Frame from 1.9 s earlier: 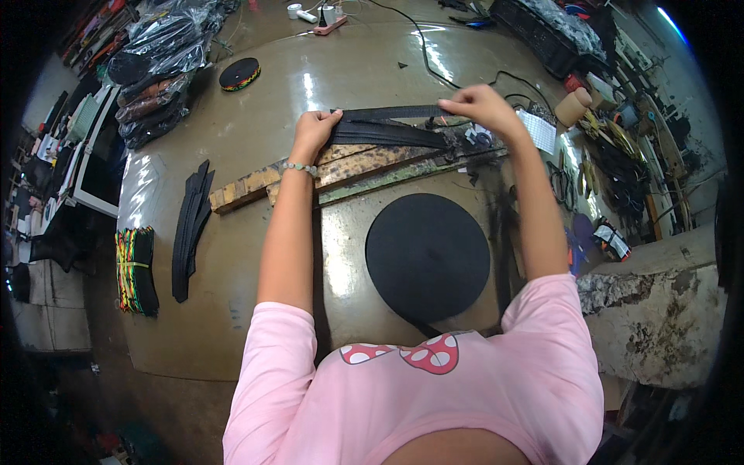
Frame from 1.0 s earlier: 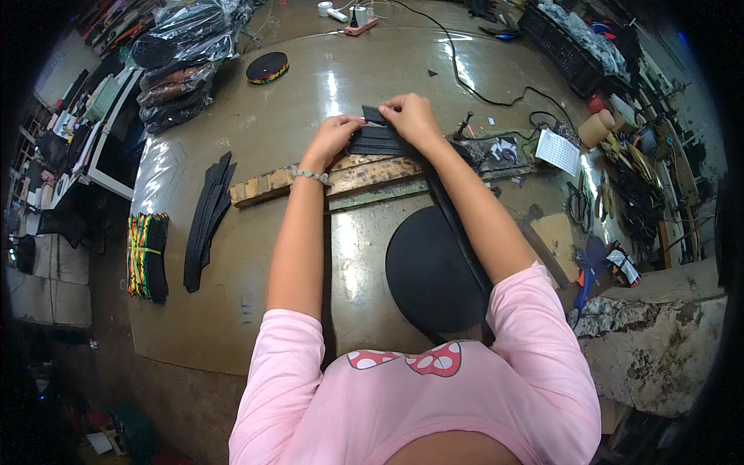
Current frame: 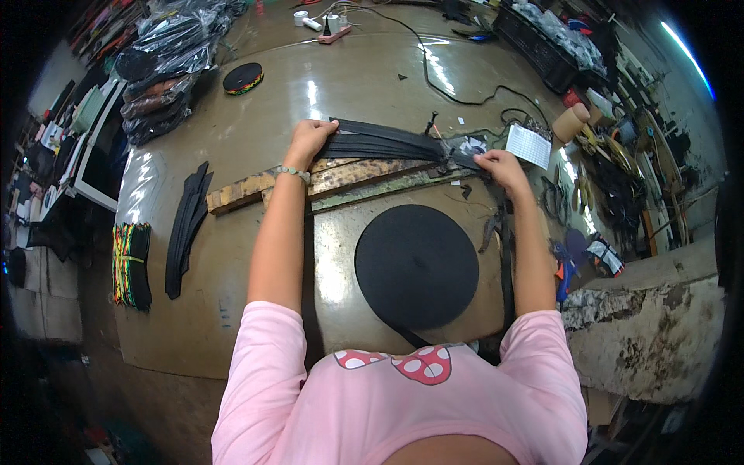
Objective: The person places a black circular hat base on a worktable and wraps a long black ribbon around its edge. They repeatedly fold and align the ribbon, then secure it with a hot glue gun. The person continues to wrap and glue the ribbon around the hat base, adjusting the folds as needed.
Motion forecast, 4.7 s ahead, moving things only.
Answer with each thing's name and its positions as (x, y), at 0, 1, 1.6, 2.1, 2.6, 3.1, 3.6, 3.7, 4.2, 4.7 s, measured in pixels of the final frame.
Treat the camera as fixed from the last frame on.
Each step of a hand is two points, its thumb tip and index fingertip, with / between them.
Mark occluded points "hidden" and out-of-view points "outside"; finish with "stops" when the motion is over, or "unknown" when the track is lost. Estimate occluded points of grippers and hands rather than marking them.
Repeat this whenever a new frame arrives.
black webbing ribbon: (467, 160) (401, 130) (428, 110) (344, 122) (397, 136) (450, 110) (339, 122) (349, 126) (395, 135) (422, 108)
bunch of cut black strips: (378, 142) (377, 147) (376, 145) (363, 151) (379, 148) (371, 146) (360, 152) (368, 149) (378, 148) (369, 148)
right hand: (472, 154)/(476, 160) (455, 128)/(462, 136) (433, 110)/(440, 112) (343, 121)/(350, 119) (456, 148)/(461, 161) (450, 113)/(458, 117) (345, 121)/(351, 119) (361, 122)/(374, 120) (455, 150)/(460, 162) (428, 109)/(435, 112)

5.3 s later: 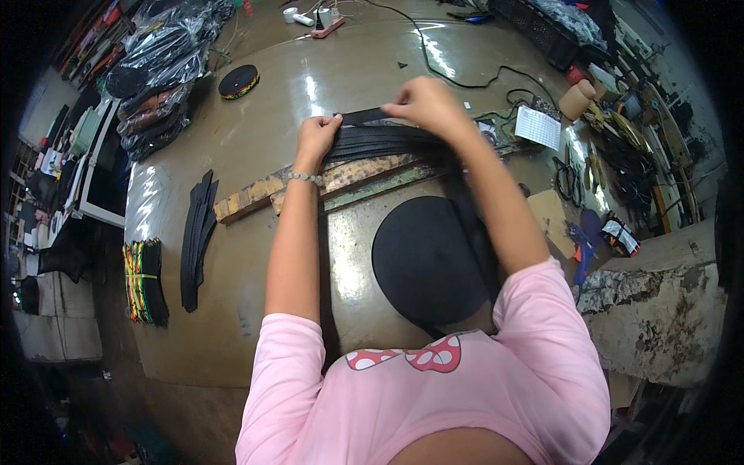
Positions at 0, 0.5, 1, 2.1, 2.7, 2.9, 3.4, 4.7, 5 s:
black webbing ribbon: (366, 115) (399, 126) (349, 108) (470, 147) (347, 120) (363, 114) (400, 125) stops
bunch of cut black strips: (381, 142) (385, 140) (367, 143) (382, 136) (363, 143) (373, 141) (379, 140) stops
right hand: (390, 112)/(402, 108) (464, 139)/(470, 150) (358, 101)/(360, 99) (475, 138)/(483, 147) (352, 115)/(358, 113) (387, 107)/(399, 102) (461, 142)/(467, 152) (470, 129)/(476, 141) (466, 139)/(473, 152)

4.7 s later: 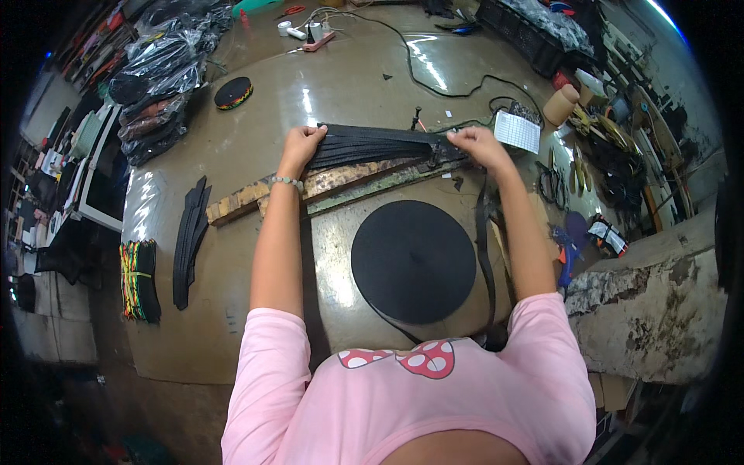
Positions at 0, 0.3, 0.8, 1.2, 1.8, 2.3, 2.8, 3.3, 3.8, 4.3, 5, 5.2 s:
black webbing ribbon: (386, 134) (381, 134) (329, 126) (337, 128) (383, 134) (327, 124) (365, 124) (383, 134) (324, 116) (336, 129) (385, 134) (452, 152)
bunch of cut black strips: (367, 148) (365, 148) (347, 152) (354, 150) (366, 148) (347, 153) (360, 150) (365, 149) (353, 150) (350, 153) (364, 149) (365, 147)
right hand: (448, 135)/(456, 147) (446, 146)/(454, 158) (333, 118)/(336, 117) (347, 122)/(357, 117) (449, 148)/(457, 159) (333, 119)/(338, 116) (402, 117)/(418, 116) (446, 148)/(452, 156) (338, 114)/(339, 113) (345, 130)/(355, 126) (446, 144)/(454, 153) (448, 147)/(455, 155)

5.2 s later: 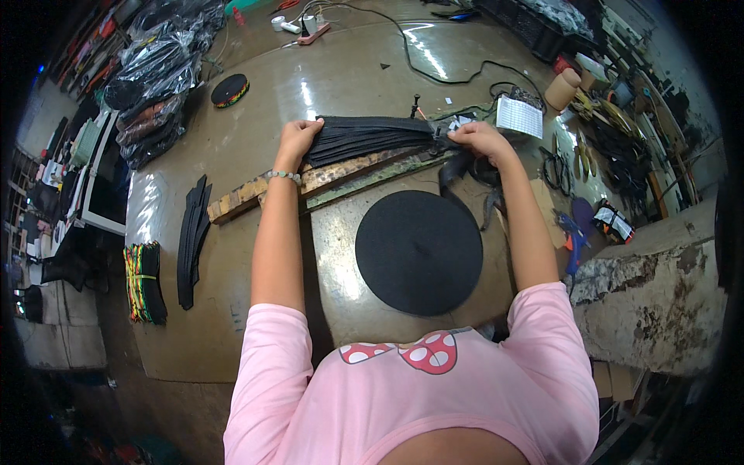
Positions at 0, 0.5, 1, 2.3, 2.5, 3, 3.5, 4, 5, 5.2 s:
black webbing ribbon: (453, 139) (575, 210) (590, 293) (420, 166) (390, 167) (355, 147) (346, 123) (378, 120) (381, 125) (439, 101)
bunch of cut black strips: (365, 137) (371, 135) (355, 171) (325, 214) stops
left hand: (322, 120)/(321, 131) (386, 159)/(376, 109) (333, 180)/(342, 157) (257, 27)/(279, 5) (176, 51)/(206, 21) (296, 66)/(294, 50) (329, 47)/(324, 39) (320, 108)/(317, 114) (324, 118)/(323, 129) (323, 120)/(322, 118)

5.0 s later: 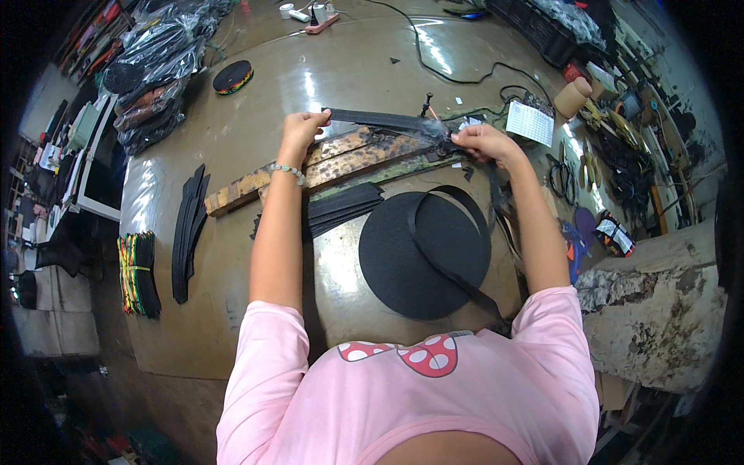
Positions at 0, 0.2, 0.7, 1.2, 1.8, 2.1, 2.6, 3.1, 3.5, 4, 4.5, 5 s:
black webbing ribbon: (389, 121) (451, 102) (338, 116) (396, 120) (350, 92) (335, 113) (398, 120) (449, 99) (337, 113) (398, 111) (466, 140) (337, 114)
bunch of cut black strips: hidden (380, 121) (350, 128) (384, 130) (368, 129) (348, 133) (378, 131) (374, 127) (349, 133) (375, 132) (372, 127) (356, 136)
right hand: (453, 139)/(464, 148) (456, 99)/(462, 110) (342, 112)/(346, 110) (458, 128)/(468, 139) (357, 92)/(361, 92) (341, 111)/(345, 109) (465, 122)/(472, 134) (461, 100)/(460, 103) (342, 108)/(347, 111) (462, 105)/(471, 116) (465, 131)/(472, 139) (346, 111)/(347, 108)

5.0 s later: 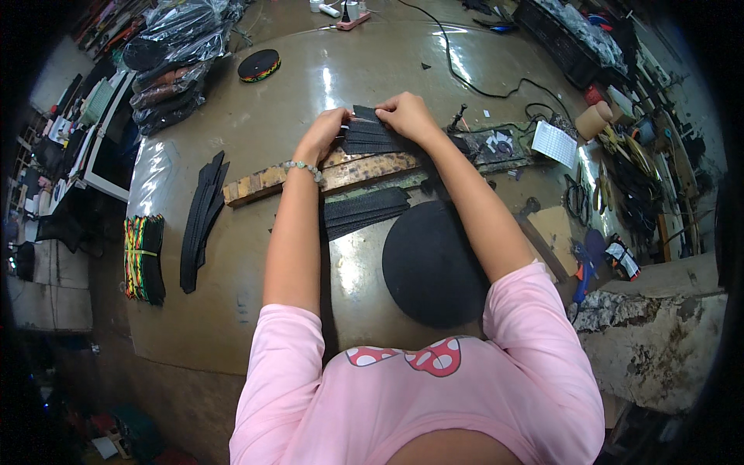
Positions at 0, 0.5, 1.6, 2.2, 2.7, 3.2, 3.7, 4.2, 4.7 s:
black webbing ribbon: (366, 114) (424, 115) (515, 153) (511, 168) (515, 169) (520, 173) (519, 212) (434, 301) (449, 334)
bunch of cut black strips: (355, 212) (355, 212) (355, 212) (348, 223) (334, 252) (182, 211) (234, 263) stops
bunch of cut black strips: (384, 138) (402, 137) (410, 142) (356, 208) (336, 234) (183, 192) hidden hidden hidden
left hand: (347, 110)/(356, 118) (362, 111)/(358, 121) (402, 157)/(406, 129) (343, 236)/(334, 202) (329, 260)/(318, 236) (195, 204)/(177, 199) (269, 221)/(253, 169) (360, 266)/(358, 259) (384, 326)/(382, 320)
right hand: (376, 112)/(377, 109) (486, 116)/(493, 120) (528, 151)/(527, 164) (525, 167)/(522, 177) (529, 167)/(527, 176) (535, 172)/(530, 179) (526, 205)/(533, 185) (535, 355)/(531, 333) (476, 345)/(478, 337)

